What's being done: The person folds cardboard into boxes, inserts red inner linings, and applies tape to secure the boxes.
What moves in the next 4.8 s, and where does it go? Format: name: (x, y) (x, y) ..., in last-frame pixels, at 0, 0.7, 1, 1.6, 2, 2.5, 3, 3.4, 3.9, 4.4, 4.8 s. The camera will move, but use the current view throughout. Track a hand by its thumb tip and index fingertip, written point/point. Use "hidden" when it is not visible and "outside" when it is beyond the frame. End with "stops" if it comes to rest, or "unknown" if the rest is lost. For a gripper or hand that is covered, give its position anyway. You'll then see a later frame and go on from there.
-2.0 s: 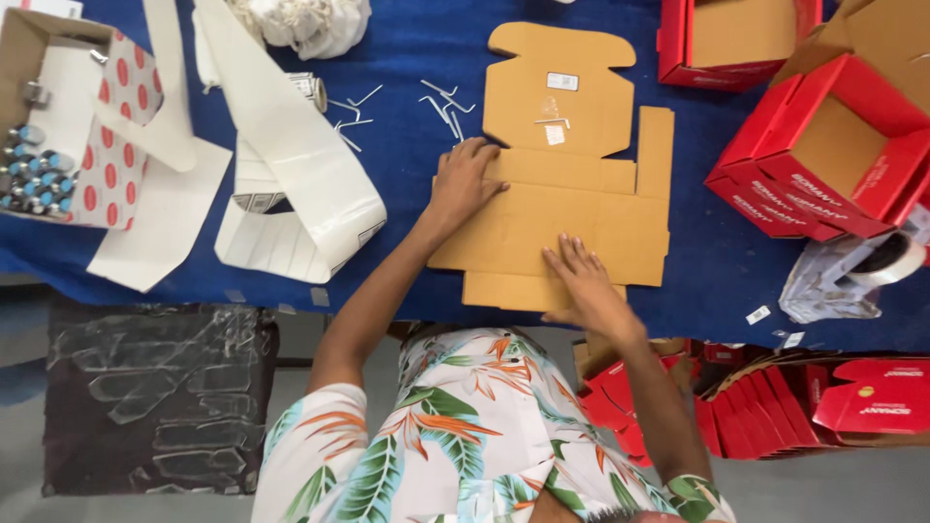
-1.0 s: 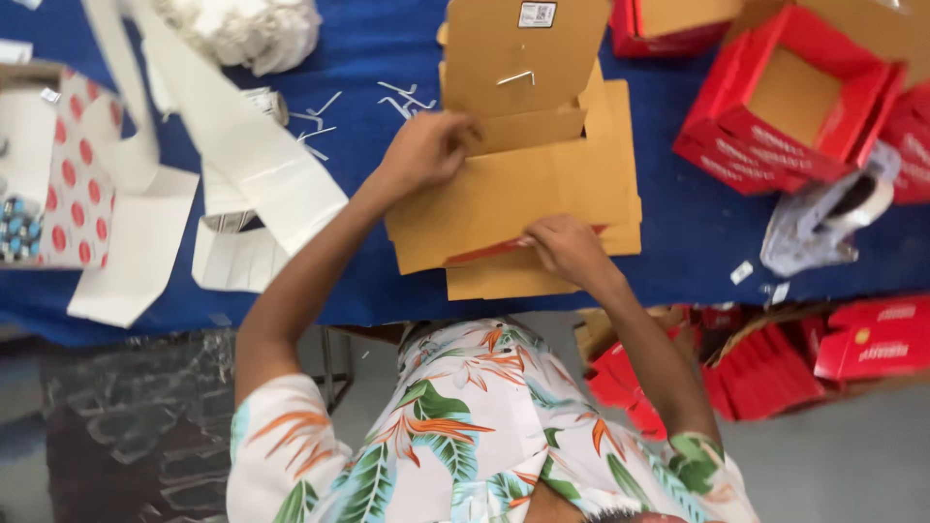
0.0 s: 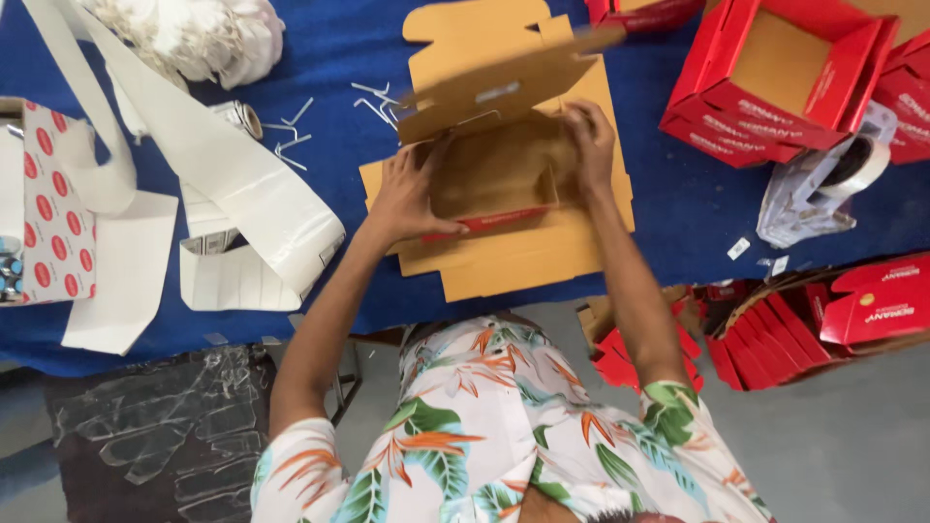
red and brown cardboard box: (497, 157) (503, 157) (488, 151) (479, 153) (477, 147) (480, 146) (484, 148) (482, 144) (476, 141) (487, 138) (504, 137)
left hand: (463, 234)/(447, 130) (467, 235)/(447, 136) (470, 233)/(442, 133) (477, 239)/(439, 122) (490, 228)/(434, 123) (499, 210)/(439, 131) (430, 166)/(429, 161) (420, 167)/(427, 153) (398, 168)/(372, 144) (465, 169)/(425, 152) (455, 160)/(441, 133)
right hand: (583, 112)/(576, 100) (592, 93)/(597, 55) (532, 145)/(568, 97) (509, 171)/(533, 126) (506, 173)/(520, 154) (521, 167)/(524, 131) (524, 139)/(552, 107) (445, 215)/(451, 193) (447, 211)/(428, 161) (466, 171)/(459, 152) (544, 166)/(552, 159)

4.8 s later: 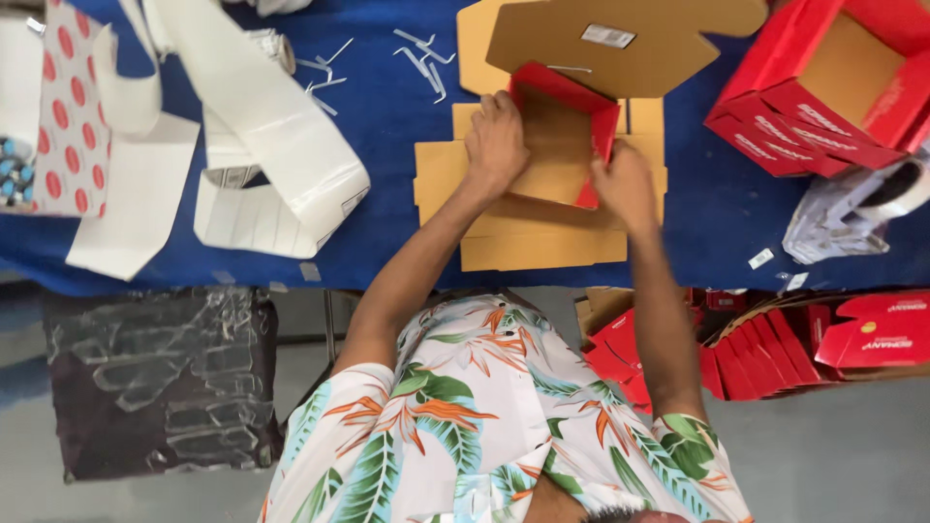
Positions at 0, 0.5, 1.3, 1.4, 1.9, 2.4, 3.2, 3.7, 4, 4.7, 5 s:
red and brown cardboard box: (564, 123) (645, 99) (925, 75) (921, 64) (919, 63) outside hidden hidden hidden hidden hidden
long white label strip: (283, 138) (283, 138) (283, 138) (283, 138) (283, 138) (283, 138) (311, 161) (312, 157) stops
small white barcode sticker: hidden hidden hidden hidden hidden hidden hidden hidden hidden (358, 206) (455, 129)
left hand: (510, 140)/(501, 110) (572, 94)/(572, 58) (838, 105)/(857, 41) (832, 98)/(847, 40) (849, 92)/(836, 55) (823, 125)/(850, 61) (339, 218)/(294, 207) (344, 191)/(348, 184) (342, 189)/(350, 181) (344, 185)/(352, 178) (341, 178)/(330, 172)
right hand: (600, 158)/(608, 152) (672, 157)/(696, 138) outside outside outside outside (479, 243)/(476, 240) (368, 207)/(359, 188) (366, 204)/(358, 191) (369, 205)/(364, 200) (436, 187)/(438, 181)

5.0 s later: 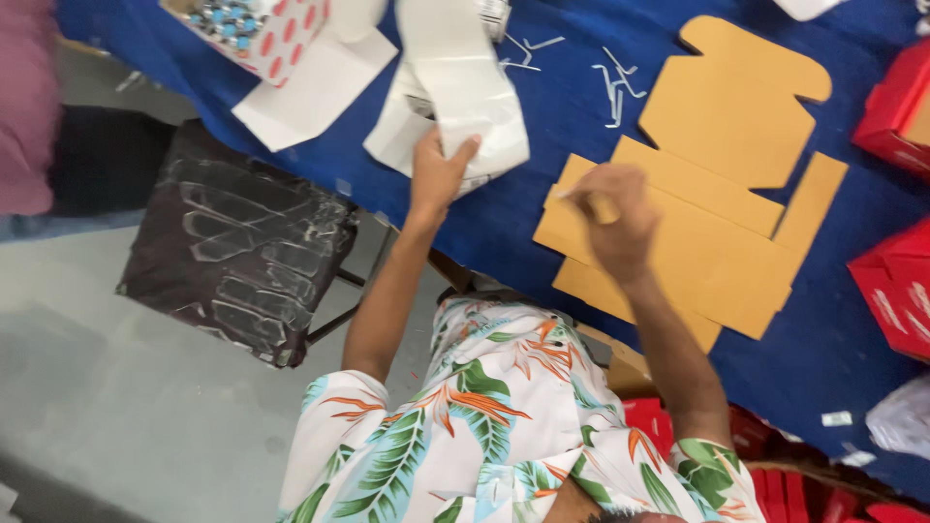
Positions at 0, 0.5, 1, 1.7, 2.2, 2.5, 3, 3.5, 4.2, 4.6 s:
long white label strip: (465, 102) (471, 84) stops
small white barcode sticker: (604, 139) (769, 97) (718, 93) (703, 82) stops
small metal hex key: hidden hidden hidden (606, 65) (701, 126) (697, 124) (707, 130) (717, 138) stops
piece of clear tape: hidden hidden hidden hidden hidden hidden hidden hidden outside (880, 426)
left hand: (476, 135)/(465, 124) (630, 204)/(628, 162) (614, 102)/(608, 74) (616, 83)/(601, 80) (690, 125)/(687, 120) (685, 126)/(683, 119) (697, 124)/(694, 119) (699, 137)/(696, 130) (696, 137)/(689, 133) (697, 140)/(689, 136)
right hand: (572, 186)/(581, 181) (761, 95)/(769, 88) (706, 86)/(782, 40) (753, 180)/(789, 145) (758, 289)/(780, 278) outside outside outside outside (881, 423)/(869, 424)

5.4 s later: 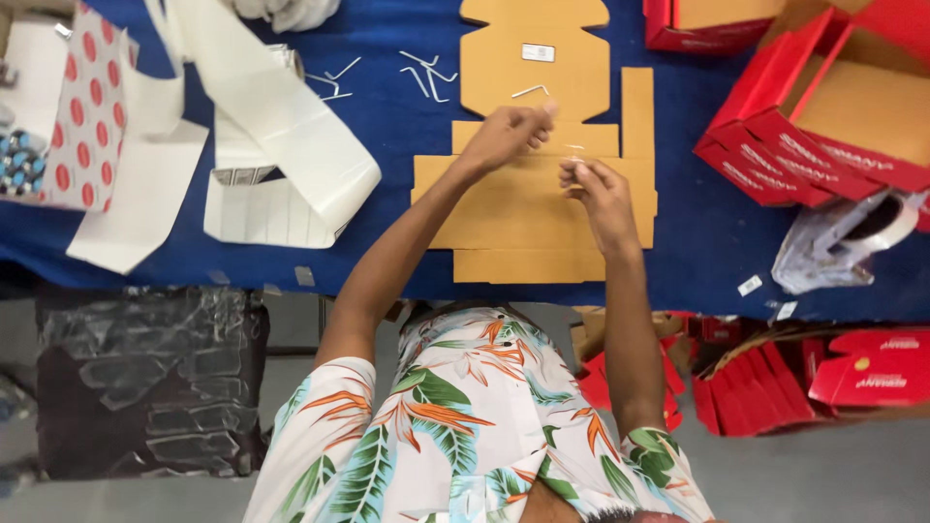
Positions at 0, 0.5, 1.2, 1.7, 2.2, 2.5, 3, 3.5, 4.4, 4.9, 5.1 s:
red and brown cardboard box: (535, 167) (535, 167) (535, 167) (535, 167) (540, 186) (539, 180) (521, 169) (504, 179) (497, 167) (500, 179) (510, 182)
small white barcode sticker: (538, 52) (538, 52) (538, 52) (538, 52) (538, 52) (538, 52) (529, 66) (529, 83) (529, 109) (522, 129) (519, 137)
small metal hex key: (532, 90) (506, 76) (490, 66) (505, 87) (505, 87) (505, 87) (524, 98) (509, 109) (486, 127) stops
piece of clear tape: (567, 142) (509, 90) (506, 90) (509, 85) (532, 114) (532, 114) hidden hidden hidden hidden hidden
left hand: (548, 114)/(545, 133) (513, 58)/(508, 57) (510, 70)/(463, 20) (504, 55)/(472, 27) (491, 180)/(473, 139) (494, 180)/(483, 140) (477, 143)/(481, 124) (461, 239)/(467, 141) (449, 238)/(448, 135) (451, 245)/(455, 143) (451, 249)/(454, 143)
right hand: (581, 169)/(567, 167) (517, 86)/(541, 77) (510, 90)/(545, 64) (511, 86)/(547, 56) (523, 308)/(527, 230) (534, 297)/(529, 230) (548, 255)/(541, 240) (509, 235)/(505, 219) (579, 169)/(578, 165) (592, 156)/(622, 134) (629, 143)/(646, 112)

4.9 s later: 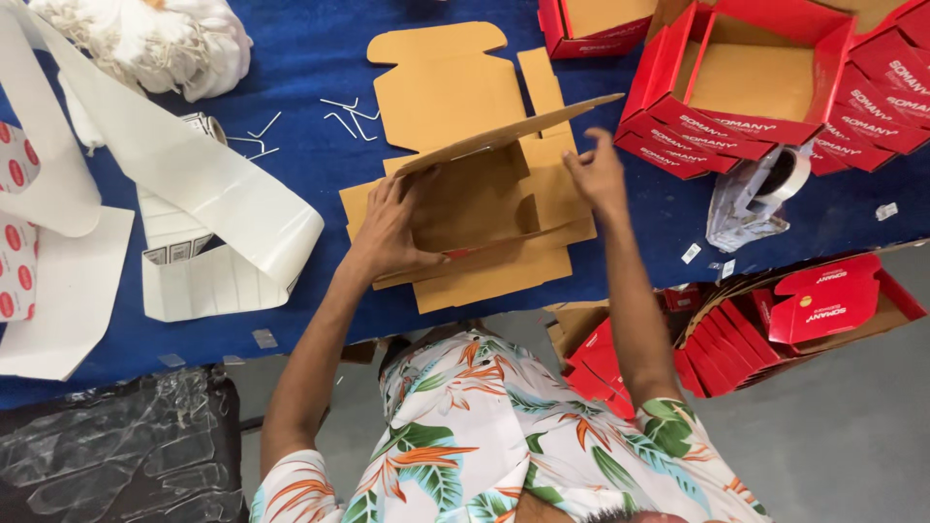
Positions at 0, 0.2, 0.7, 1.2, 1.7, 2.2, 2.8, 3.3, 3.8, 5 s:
red and brown cardboard box: (472, 192) (484, 192) (465, 178) (470, 184) (471, 180) (470, 184) (465, 181) (463, 180) (461, 182) (476, 173)
small white barcode sticker: (485, 141) (485, 148) (479, 115) (497, 103) (476, 114) (479, 107) (472, 109) (465, 108) (461, 112) (495, 103)
small metal hex key: (460, 148) (460, 148) (459, 149) (455, 147) (452, 146) (455, 142) (441, 147) (435, 145) (431, 148) (464, 135)
left hand: (444, 265)/(433, 167) (445, 269)/(432, 168) (454, 264)/(423, 166) (465, 267)/(437, 168) (474, 250)/(429, 172) (416, 199)/(419, 195) (393, 211)/(361, 188) (371, 204)/(360, 193) (364, 195)/(353, 176) (419, 170)/(415, 162)
right hand: (558, 157)/(581, 132) (593, 140)/(603, 110) (494, 206)/(509, 161) (496, 197)/(537, 141) (528, 185)/(526, 154) (498, 200)/(517, 151) (408, 254)/(411, 186) (424, 238)/(412, 190) (424, 238)/(410, 192) (492, 218)/(507, 196)

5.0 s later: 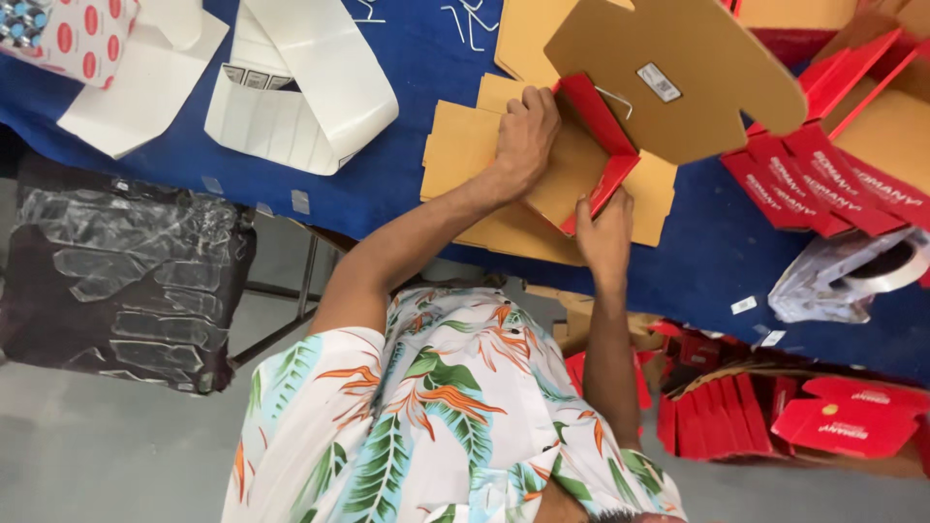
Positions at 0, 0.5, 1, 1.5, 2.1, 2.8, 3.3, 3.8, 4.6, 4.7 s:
red and brown cardboard box: (589, 145) (567, 130) (579, 163) (589, 171) (598, 201) (558, 151) (497, 123) (514, 132) stops
small white barcode sticker: (658, 83) (634, 55) (662, 86) (657, 88) (642, 82) (625, 74) hidden hidden (582, 28) (589, 35)
small metal hex key: (618, 100) (596, 82) (614, 112) (618, 117) (636, 141) hidden hidden (557, 65) (545, 62) (549, 64)
black taped square stool: (124, 276) (124, 276) (124, 276) (124, 276) (78, 393) (151, 332) (219, 319) (299, 347) (295, 362) (295, 362)
left hand: (534, 117)/(535, 107) (525, 130)/(514, 103) (334, 298)/(339, 299) (370, 349)/(369, 371) (228, 330)/(268, 309) (200, 326)/(214, 319) (264, 342)/(281, 325) (358, 386)/(368, 375) (281, 251)/(284, 258) (263, 238)/(260, 244)
right hand: (585, 197)/(607, 182) (579, 185)/(597, 170) (602, 211)/(603, 199) (617, 214)/(621, 203) (594, 205)/(604, 196) (583, 200)/(592, 198) (539, 154)/(557, 138) (550, 161)/(563, 149) (543, 167)/(552, 153) (544, 168)/(553, 156)

